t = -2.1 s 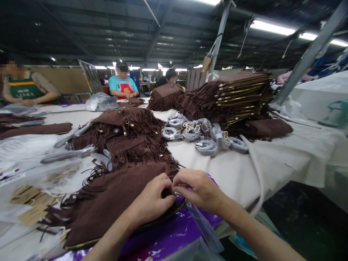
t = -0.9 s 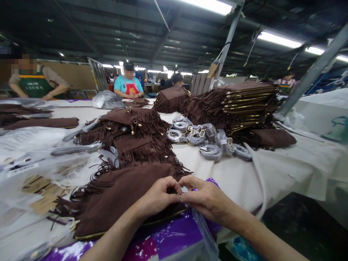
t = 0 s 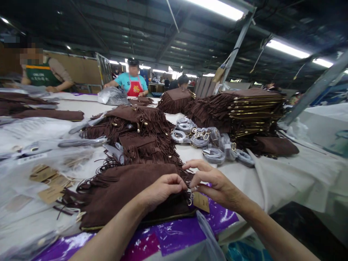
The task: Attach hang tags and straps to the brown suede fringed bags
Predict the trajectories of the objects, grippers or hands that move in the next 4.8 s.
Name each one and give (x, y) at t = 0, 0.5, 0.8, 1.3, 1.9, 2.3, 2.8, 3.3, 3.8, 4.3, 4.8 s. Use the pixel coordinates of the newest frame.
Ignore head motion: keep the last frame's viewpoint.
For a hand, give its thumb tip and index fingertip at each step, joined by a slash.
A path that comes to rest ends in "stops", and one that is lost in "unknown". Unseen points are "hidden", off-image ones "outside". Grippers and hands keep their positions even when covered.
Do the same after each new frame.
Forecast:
brown suede fringed bag: (129, 193) (129, 193) (130, 193) (127, 194) (127, 194) (127, 194) (127, 194) (127, 194) (129, 194) (132, 195) (133, 207)
kraft paper hang tag: (201, 202) (210, 210) (203, 203) (198, 188) (199, 189) (195, 184) (200, 196) (191, 182) (184, 172) hidden hidden
plastic-wrapped wrist strap: (209, 233) (209, 233) (209, 233) (209, 233) (209, 233) (209, 233) (209, 233) (209, 233) (209, 233) (209, 233) (163, 190)
left hand: (182, 192)/(183, 190) (192, 201)/(207, 211) (192, 198)/(197, 201) (185, 190)/(189, 190) (196, 191)/(193, 185) (189, 187)/(187, 186) (188, 194)/(190, 196) (200, 205)/(200, 209) (195, 204)/(188, 166) (190, 206)/(196, 176) (20, 192)/(13, 210)
right hand: (192, 185)/(192, 192) (208, 199)/(206, 203) (217, 217)/(219, 224) (222, 217)/(220, 222) (200, 210)/(206, 219) (197, 205)/(206, 214) (212, 195)/(212, 201) (210, 204)/(199, 193) (206, 211)/(198, 200) unknown

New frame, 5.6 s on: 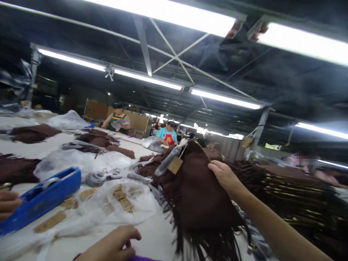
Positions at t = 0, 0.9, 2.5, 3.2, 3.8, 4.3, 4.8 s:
brown suede fringed bag: (201, 196) (179, 236) hidden (129, 220) stops
kraft paper hang tag: (175, 165) (211, 216) stops
plastic-wrapped wrist strap: (167, 161) outside stops
left hand: (130, 253)/(140, 242) outside/(173, 250) (58, 221)/(77, 204) (88, 226)/(95, 213) (88, 227)/(96, 217) (90, 229)/(97, 218) unknown
right hand: (207, 165)/(208, 169) (220, 258)/(216, 260) unknown

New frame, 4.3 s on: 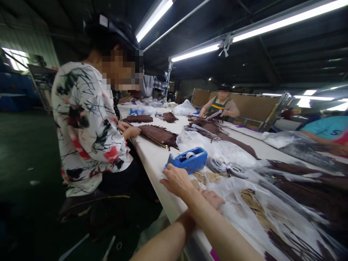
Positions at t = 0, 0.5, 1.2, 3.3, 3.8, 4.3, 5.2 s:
translucent plastic bag of tags: (245, 210) (242, 207) (239, 202) (234, 191) stops
right hand: (163, 179)/(165, 178) (186, 162)/(184, 168) (232, 205)/(229, 207) unknown

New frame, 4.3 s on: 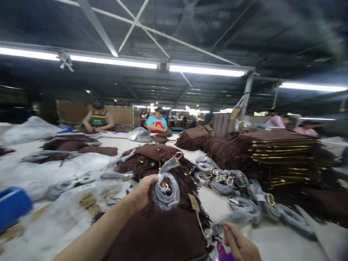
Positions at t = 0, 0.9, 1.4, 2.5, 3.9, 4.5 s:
brown suede fringed bag: (158, 233) (158, 233) (158, 233) (158, 233) (166, 224) (162, 227)
coiled plastic-wrapped strap with gold clasps: (166, 190) (119, 258) outside outside outside outside
left hand: (163, 181)/(166, 187) (144, 209)/(145, 216) (137, 220)/(148, 201) (153, 222)/(162, 203) (139, 230)/(136, 241) (141, 226)/(139, 233)

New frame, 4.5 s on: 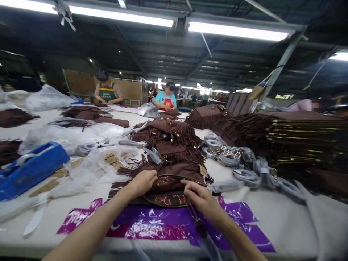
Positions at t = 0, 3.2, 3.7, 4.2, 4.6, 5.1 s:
brown suede fringed bag: (170, 184) (167, 177) (166, 177) (165, 177) (172, 178) (163, 177)
coiled plastic-wrapped strap with gold clasps: (209, 245) outside (215, 253) (213, 244) (184, 223) (189, 190)
right hand: (185, 191)/(188, 199) (196, 184)/(191, 181) unknown

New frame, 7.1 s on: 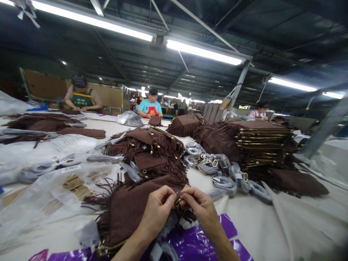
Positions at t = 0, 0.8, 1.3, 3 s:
coiled plastic-wrapped strap with gold clasps: (163, 250) (162, 254) (166, 257) hidden
left hand: (177, 196)/(175, 203) (175, 203)/(176, 212) (174, 207)/(174, 214) (124, 226)/(133, 228)
right hand: (182, 194)/(180, 196) (181, 199)/(178, 204) (183, 204)/(180, 213) (140, 229)/(129, 230)

